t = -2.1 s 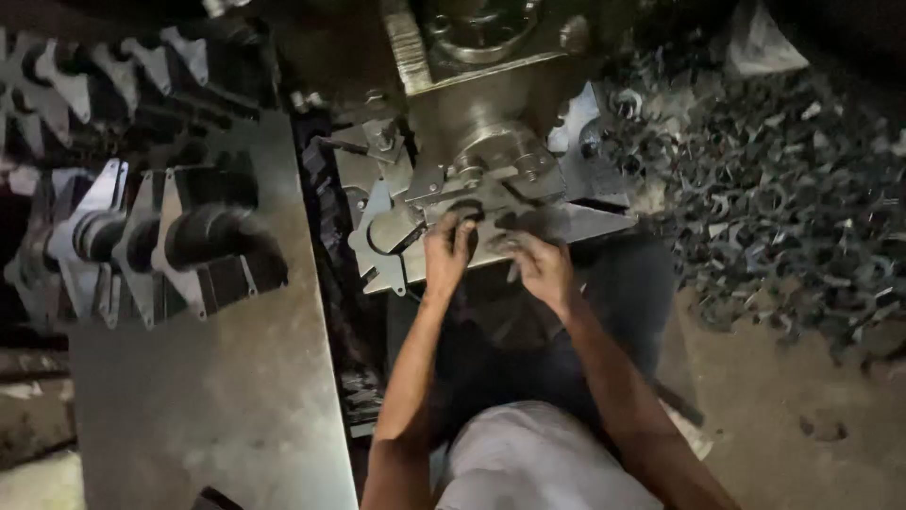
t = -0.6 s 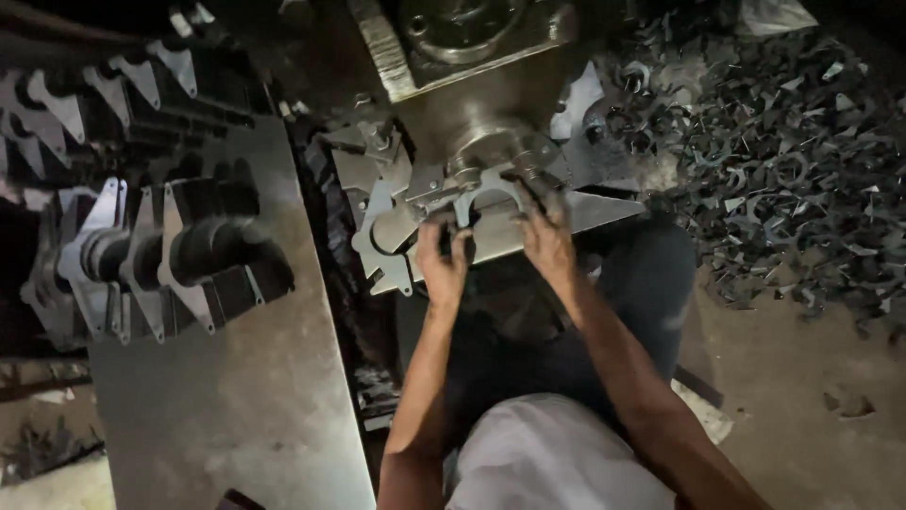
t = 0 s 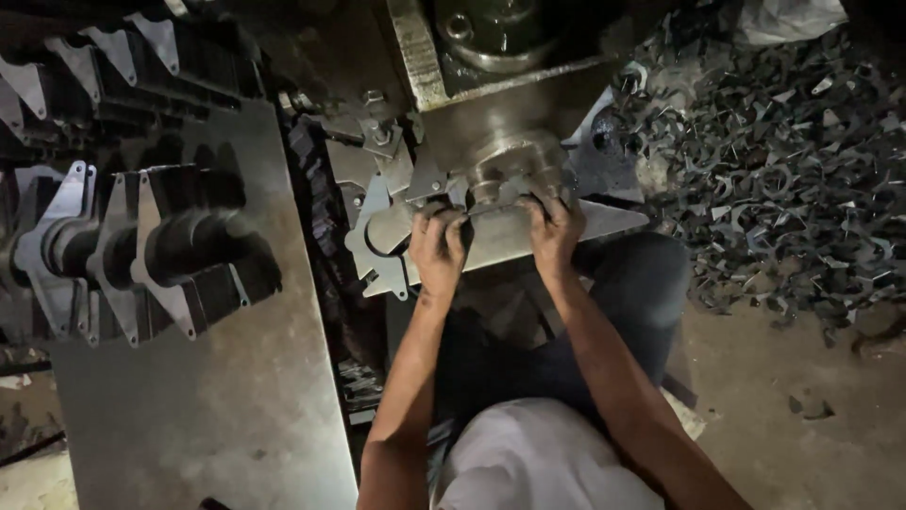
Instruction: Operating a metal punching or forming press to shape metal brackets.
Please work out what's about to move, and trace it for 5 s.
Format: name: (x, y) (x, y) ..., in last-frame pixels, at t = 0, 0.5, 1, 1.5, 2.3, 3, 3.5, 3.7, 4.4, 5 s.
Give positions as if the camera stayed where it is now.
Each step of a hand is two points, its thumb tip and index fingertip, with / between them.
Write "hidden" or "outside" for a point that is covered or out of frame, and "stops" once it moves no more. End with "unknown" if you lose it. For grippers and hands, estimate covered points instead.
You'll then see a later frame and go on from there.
flat gray notched metal bracket: (360, 238) (360, 238) (358, 236) (449, 228) (460, 203) (477, 191) (481, 206) (495, 209) (490, 174) (483, 199)
left hand: (455, 219)/(455, 215) (410, 232)/(377, 208) (364, 225)/(334, 221) (439, 207)/(443, 227) (461, 250)/(439, 228) (469, 225)/(472, 218) (480, 248)/(481, 235) (483, 251)/(496, 228) (447, 222)/(441, 212) (435, 220)/(428, 211)
right hand: (527, 199)/(531, 186) (510, 199)/(530, 170) (633, 166)/(625, 181) (483, 232)/(477, 242) (534, 219)/(499, 253) (500, 227)/(490, 218) (498, 221)/(494, 190) (512, 216)/(531, 182) (527, 206)/(519, 183) (521, 199)/(527, 187)

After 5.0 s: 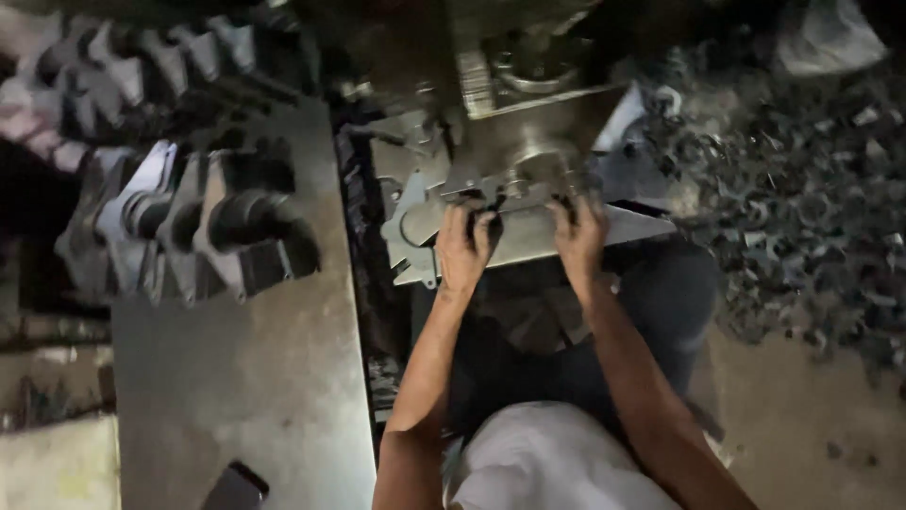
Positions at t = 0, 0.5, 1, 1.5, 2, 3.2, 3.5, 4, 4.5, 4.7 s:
flat gray notched metal bracket: (392, 229) (390, 226) (487, 233) (476, 220) (498, 206) (513, 201) (509, 204) (550, 184) (522, 200) (523, 194)
left hand: (474, 216)/(469, 207) (370, 220)/(361, 220) (487, 228)/(480, 243) (481, 241)/(477, 244) (499, 235)/(487, 211) (505, 239)/(507, 229) (506, 243)/(505, 236) (514, 203)/(522, 185) (474, 218)/(473, 210) (476, 222)/(477, 218)
right hand: (556, 203)/(563, 191) (646, 172)/(630, 170) (517, 265)/(518, 291) (520, 239)/(523, 254) (562, 208)/(535, 226) (521, 249)/(513, 232) (521, 226)/(527, 207) (548, 219)/(561, 190) (541, 212)/(555, 188) (549, 215)/(548, 195)

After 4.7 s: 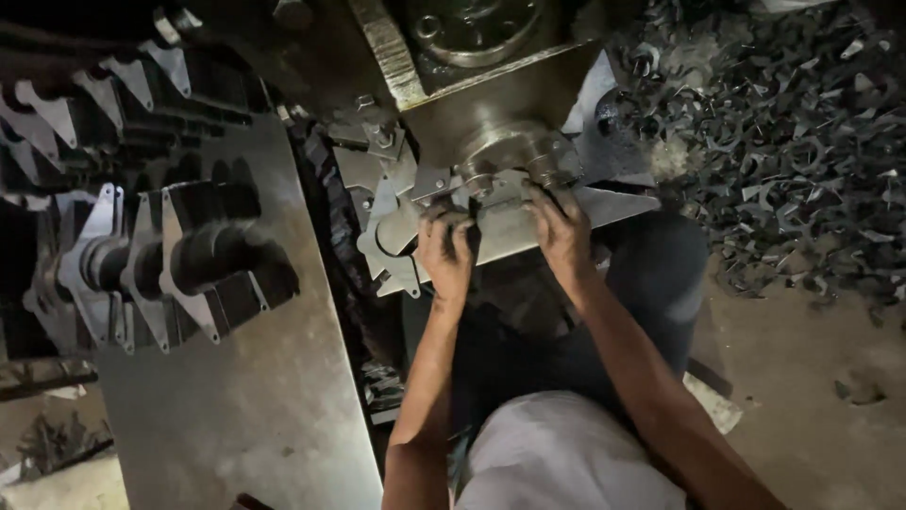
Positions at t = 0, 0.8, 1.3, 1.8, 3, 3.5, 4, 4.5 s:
flat gray notched metal bracket: (368, 242) (368, 242) (371, 231) (451, 216) (463, 202) (481, 188) (479, 193) (516, 184)
left hand: (460, 223)/(460, 219) (427, 228)/(404, 208) (339, 234)/(332, 235) (443, 219)/(444, 236) (431, 195)/(432, 190) (476, 224)/(479, 208) (487, 236)/(483, 228) (504, 218)/(517, 190)
right hand: (534, 205)/(529, 185) (528, 197)/(543, 180) (644, 146)/(631, 151) (489, 235)/(485, 253) (513, 200)/(492, 190) (502, 228)/(492, 205) (500, 229)/(489, 216) (530, 199)/(541, 171)

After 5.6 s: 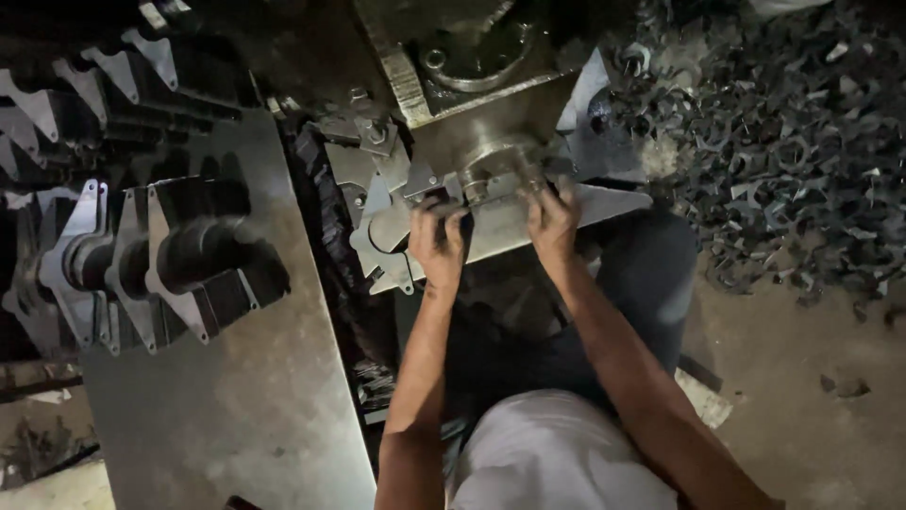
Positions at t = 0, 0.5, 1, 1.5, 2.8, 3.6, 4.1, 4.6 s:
flat gray notched metal bracket: (361, 239) (372, 216) (355, 221) (357, 213) (454, 227) (457, 195) (486, 177) (485, 174)
left hand: (455, 212)/(455, 211) (375, 235)/(343, 215) (336, 231)/(332, 232) (337, 226)/(341, 235) (441, 222)/(435, 227) (464, 231)/(462, 233) (457, 203)/(457, 181) (469, 209)/(470, 204)
right hand: (530, 199)/(529, 184) (526, 192)/(530, 169) (559, 215)/(554, 212) (493, 262)/(492, 261) (499, 253)/(510, 278) (505, 205)/(503, 225) (518, 186)/(512, 179) (503, 221)/(491, 217)

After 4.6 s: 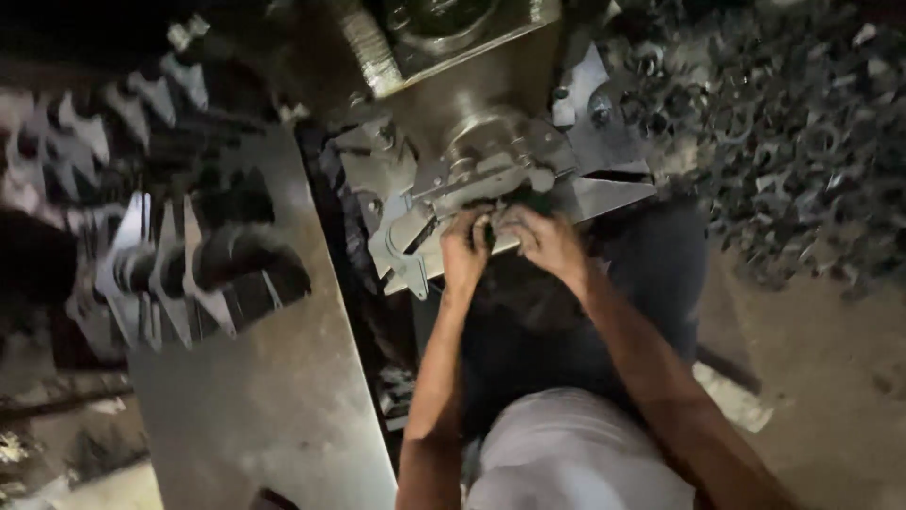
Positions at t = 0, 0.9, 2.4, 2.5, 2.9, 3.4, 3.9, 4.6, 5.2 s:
flat gray notched metal bracket: (495, 184) (539, 172) (487, 176) hidden hidden hidden hidden hidden hidden
flat gray notched metal bracket: (379, 246) (379, 246) (388, 245) (381, 238) (463, 227) (454, 211) (478, 204) (488, 180) (482, 199)
left hand: (482, 219)/(483, 214) (517, 195)/(529, 169) (366, 243)/(367, 255) (359, 244)/(361, 253) (458, 224)/(459, 247) (456, 232)/(459, 240) (473, 240)/(451, 224) (474, 217)/(472, 211) (493, 241)/(494, 231)
right hand: (515, 228)/(504, 224) (551, 194)/(565, 171) (554, 174)/(546, 162) (612, 152)/(584, 148) (510, 251)/(504, 250) (497, 227)/(498, 243) (522, 209)/(502, 242) (510, 234)/(497, 228) (508, 216)/(521, 173)

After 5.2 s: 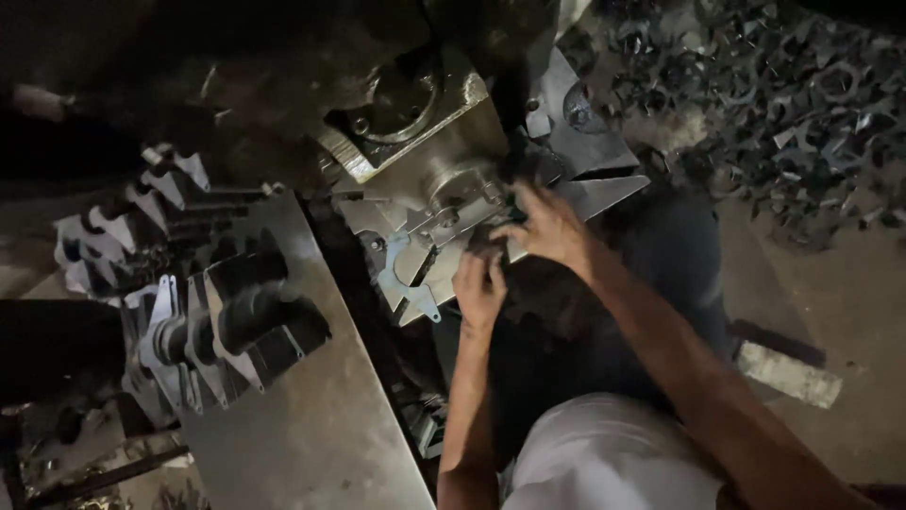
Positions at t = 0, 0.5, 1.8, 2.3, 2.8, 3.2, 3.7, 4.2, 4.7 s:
flat gray notched metal bracket: (474, 217) (500, 193) (484, 205) hidden hidden hidden hidden hidden hidden
flat bluish notched metal bracket: (388, 280) (388, 280) (392, 269) (410, 267) (441, 234) (430, 231) (465, 215) (467, 209) (481, 214)
left hand: (494, 254)/(493, 245) (489, 219)/(487, 195) (390, 271)/(371, 278) (414, 270)/(414, 281) (452, 244)/(463, 255) (462, 253)/(457, 253) (453, 234)/(446, 218) (470, 244)/(471, 237) (492, 259)/(489, 248)
right hand: (503, 228)/(507, 185) (516, 216)/(527, 182) (514, 203)/(521, 182) (548, 228)/(552, 235) (491, 237)/(489, 247) (483, 224)/(484, 238) (506, 199)/(488, 199) (516, 238)/(500, 227) (514, 227)/(509, 196)

